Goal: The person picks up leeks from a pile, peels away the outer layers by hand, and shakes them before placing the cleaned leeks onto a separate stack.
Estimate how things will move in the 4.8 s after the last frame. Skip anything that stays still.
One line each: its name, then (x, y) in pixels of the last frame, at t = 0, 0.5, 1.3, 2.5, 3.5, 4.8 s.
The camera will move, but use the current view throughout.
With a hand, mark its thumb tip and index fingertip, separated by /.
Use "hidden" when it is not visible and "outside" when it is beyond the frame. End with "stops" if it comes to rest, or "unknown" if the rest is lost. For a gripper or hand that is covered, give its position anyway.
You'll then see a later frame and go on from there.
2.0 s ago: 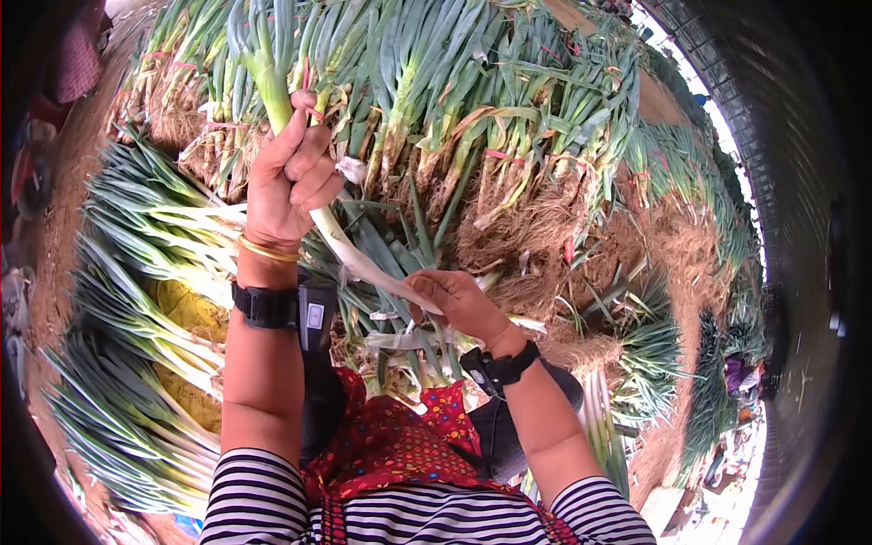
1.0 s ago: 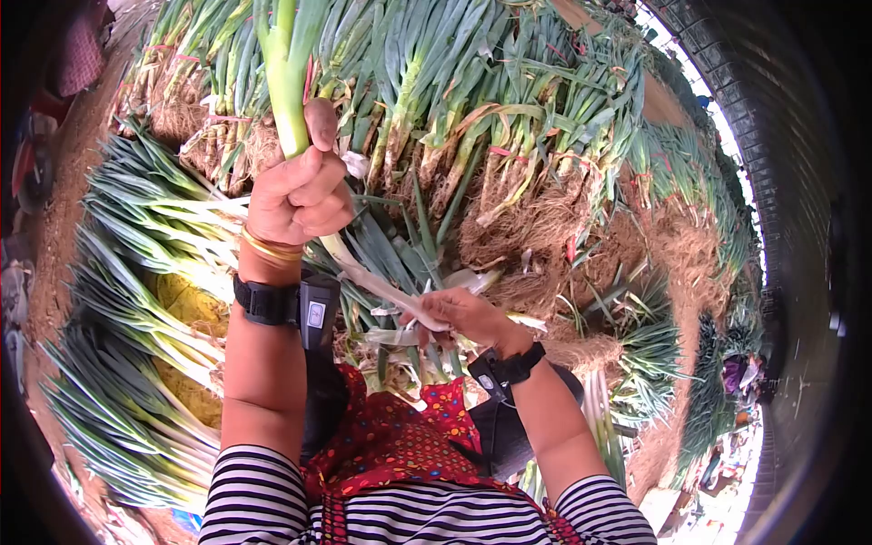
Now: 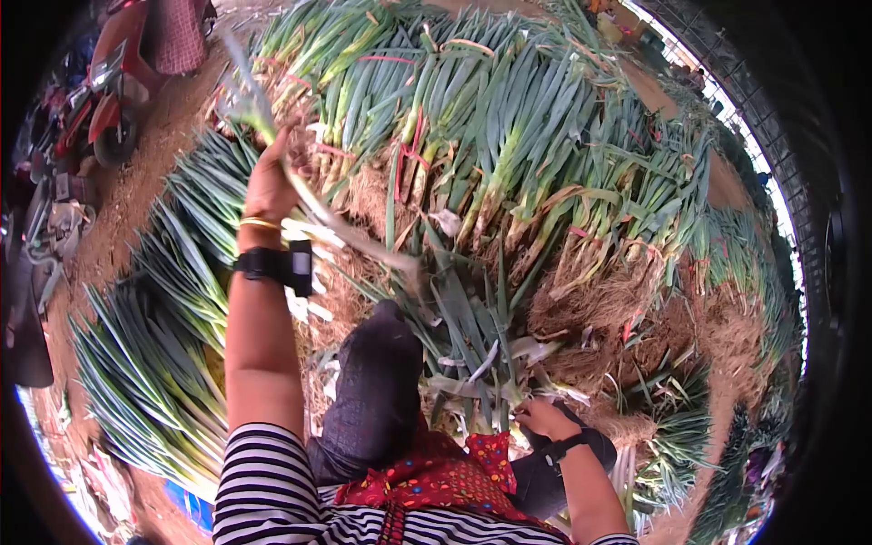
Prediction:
leek with long fanned leaves: (507, 157) (507, 157) (507, 157) (507, 157) (539, 136) (508, 252)
left hand: (283, 141)/(296, 133) (387, 314)/(399, 301) (439, 399)/(438, 357) (507, 209)/(507, 209) (482, 187)/(482, 188) (533, 249)/(544, 245)
right hand: (516, 419)/(516, 408) (484, 413)/(490, 414) (593, 368)/(588, 369) (507, 249)/(508, 251) (522, 201)/(518, 199) (550, 331)/(578, 304)

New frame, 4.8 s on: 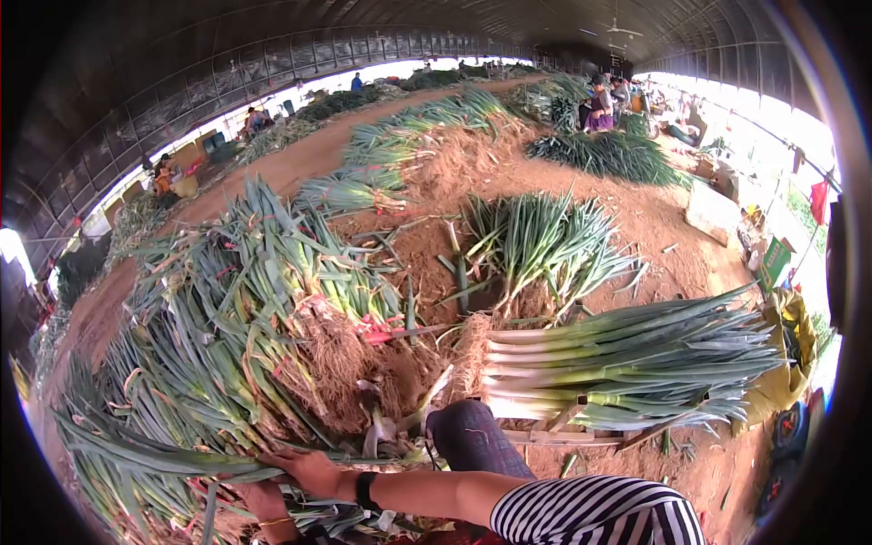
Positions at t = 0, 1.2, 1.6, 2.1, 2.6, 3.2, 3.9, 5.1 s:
leek with long fanned leaves: (245, 473) (216, 504) (196, 498) (196, 503) (183, 525) (232, 523) (257, 478) (249, 477)
broad green outer leaf with white sheath: hidden outside outside (467, 513) (459, 417) hidden hidden hidden
left hand: (230, 468)/(237, 452) (199, 477)/(201, 471) (181, 476)/(181, 468) (177, 485)/(173, 476) (158, 509)/(156, 504) (216, 525)/(211, 515) (244, 495)/(240, 473) (212, 480)/(218, 459)
right hand: (283, 481)/(266, 455) outside outside/(463, 543) (455, 524)/(460, 523) (470, 459)/(476, 470) (288, 508)/(271, 473) (260, 486)/(267, 473) (236, 463)/(251, 458)

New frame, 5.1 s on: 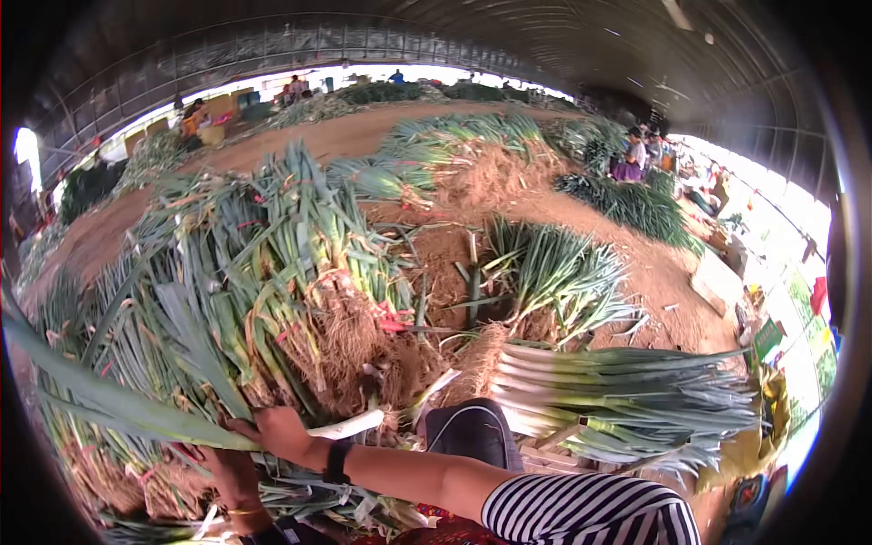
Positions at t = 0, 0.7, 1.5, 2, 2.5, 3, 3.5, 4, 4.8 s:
leek with long fanned leaves: (232, 440) (192, 456) (203, 445) (210, 448) (214, 453) (216, 458) (193, 470) (184, 483) (169, 487)
narrow green outer leaf: (204, 357) (243, 330) hidden hidden hidden hidden hidden hidden hidden
pale strip of leek skin: hidden hidden hidden hidden hidden (253, 448) (321, 456) (351, 497) hidden
left hand: (204, 438)/(214, 416) (173, 439)/(174, 429) (170, 444)/(162, 429) (188, 439)/(188, 419) (213, 448)/(198, 433) (164, 460)/(184, 428) (132, 463)/(160, 449) (132, 474)/(151, 464) (143, 471)/(159, 466)
right hand: (236, 425)/(252, 421) (269, 415)/(275, 416) (277, 419)/(275, 403) (244, 441)/(253, 435) (247, 442)/(247, 435) (254, 442)/(262, 442) (301, 428)/(302, 439) (357, 493)/(356, 491) (281, 490)/(248, 460)

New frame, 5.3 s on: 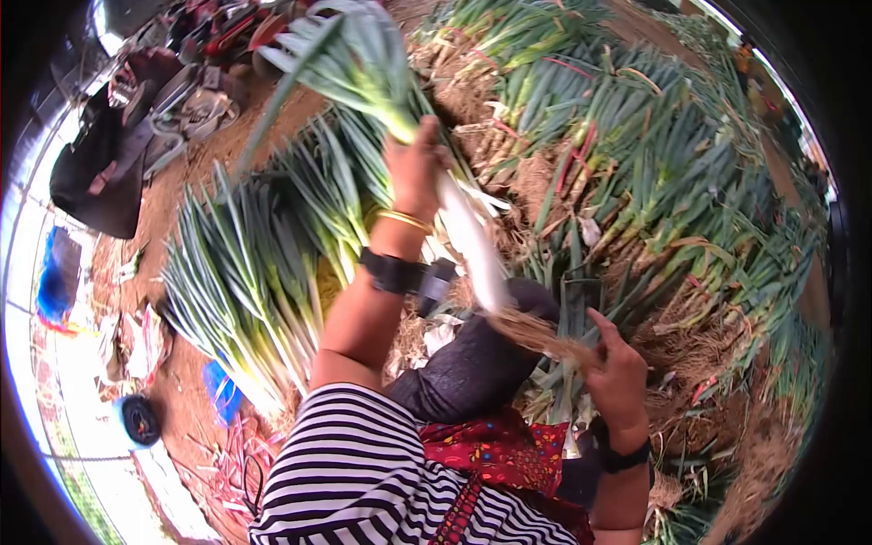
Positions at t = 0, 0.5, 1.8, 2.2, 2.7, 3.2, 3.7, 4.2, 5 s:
leek with long fanned leaves: (413, 140) (251, 338) hidden hidden hidden hidden hidden hidden hidden
thick leek with broad leaves: hidden hidden (647, 211) (646, 206) (697, 259) (663, 243) (657, 243) (675, 260) (680, 298)
leafy weed vine: hidden hidden hidden hidden hidden (652, 162) (666, 154) (681, 204) (818, 286)
yellow-tipped outer leaf: hidden hidden hidden hidden (678, 197) (584, 254) (568, 206) (555, 241) (676, 223)
left hand: (432, 123)/(422, 130) (268, 350)/(258, 333) (638, 226)/(628, 223) (643, 226)/(635, 226) (641, 210)/(641, 207) (677, 255)/(679, 246) (681, 250)/(684, 245) (678, 287)/(680, 278) (671, 324)/(680, 308)
right hand: (585, 356)/(597, 311) (590, 370)/(597, 354) (622, 237)/(628, 244) (631, 219)/(627, 223) (674, 288)/(669, 280) (659, 304)/(666, 289) (649, 312)/(644, 310) (717, 283)/(732, 273) unknown

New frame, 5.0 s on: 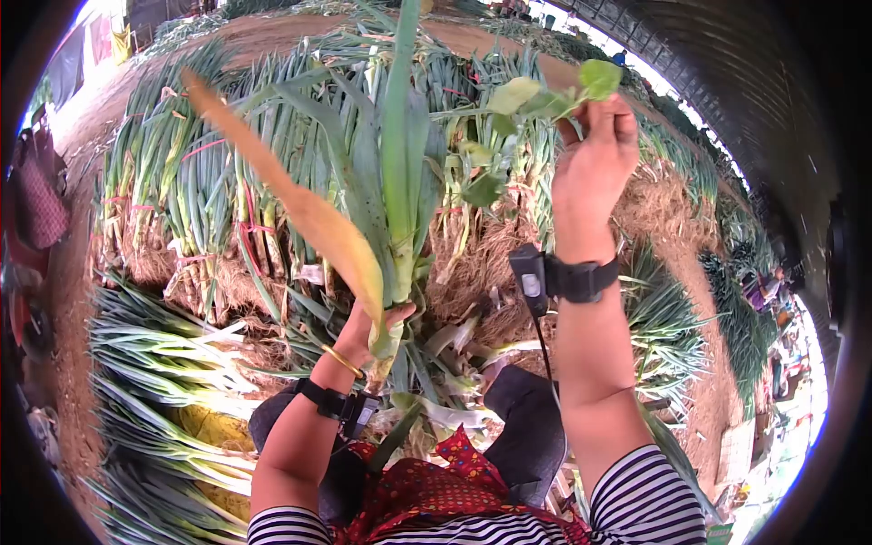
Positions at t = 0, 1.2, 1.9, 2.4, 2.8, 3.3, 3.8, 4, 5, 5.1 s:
thick leek with broad leaves: (396, 283) (407, 303) (400, 288) (383, 285) (342, 271) (304, 260) (274, 267) (244, 268) (244, 275) (255, 272)
leafy weed vine: (545, 104) (706, 142) (573, 195) (449, 292) stops
yellow-tipped outer leaf: (327, 232) (483, 420) (466, 450) (448, 425) (418, 413) (403, 386) (423, 442) hidden hidden hidden
left hand: (411, 313)/(407, 288) (415, 333)/(412, 315) (411, 302)/(406, 291) (389, 275)/(388, 257) (344, 249)/(341, 230) (300, 239)/(299, 235) (262, 239)/(261, 237) (232, 242)/(229, 241) (225, 248)/(227, 241) (238, 245)/(242, 229)
right hand: (599, 97)/(594, 93) (749, 137)/(740, 127) (639, 174)/(628, 166) (426, 316)/(417, 306) (381, 338)/(385, 311) (389, 336)/(390, 340) (410, 489)/(429, 483) (467, 524)/(484, 516) (452, 396)/(456, 367) (430, 345)/(432, 321)

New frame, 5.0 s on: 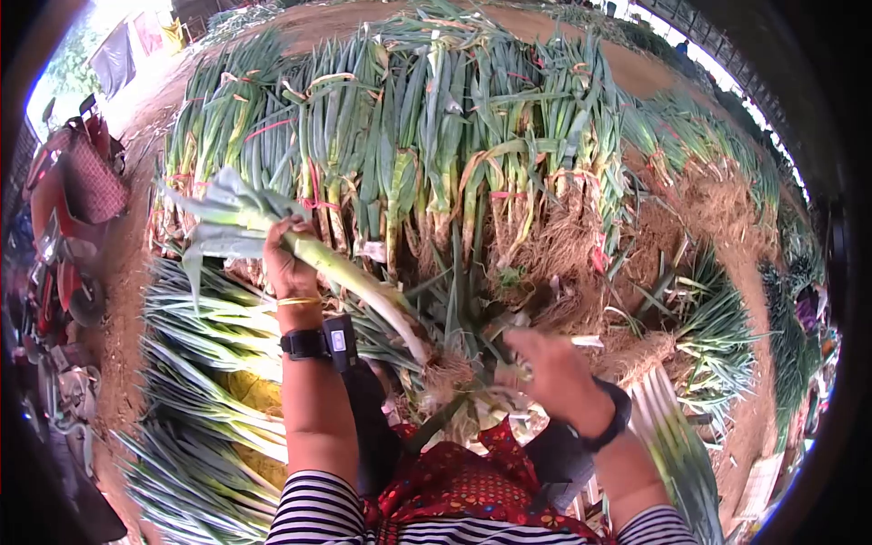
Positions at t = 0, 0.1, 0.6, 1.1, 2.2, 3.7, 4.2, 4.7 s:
thick leek with broad leaves: (302, 247) (314, 244) (335, 240) (280, 237) (346, 223) (286, 203) (383, 227) (366, 256)
left hand: (284, 220)/(287, 214) (297, 217)/(302, 202) (313, 215)/(325, 192) (267, 214)/(275, 198) (351, 207)/(351, 201) (287, 179)/(284, 178) (361, 217)/(345, 182) (324, 227)/(354, 222)
right hand: (495, 380)/(504, 352) (478, 325)/(484, 302) (427, 281)/(417, 289) (479, 356)/(486, 360) (400, 301)/(406, 288) (511, 438)/(536, 421) (469, 337)/(470, 310) (464, 368)/(476, 348)

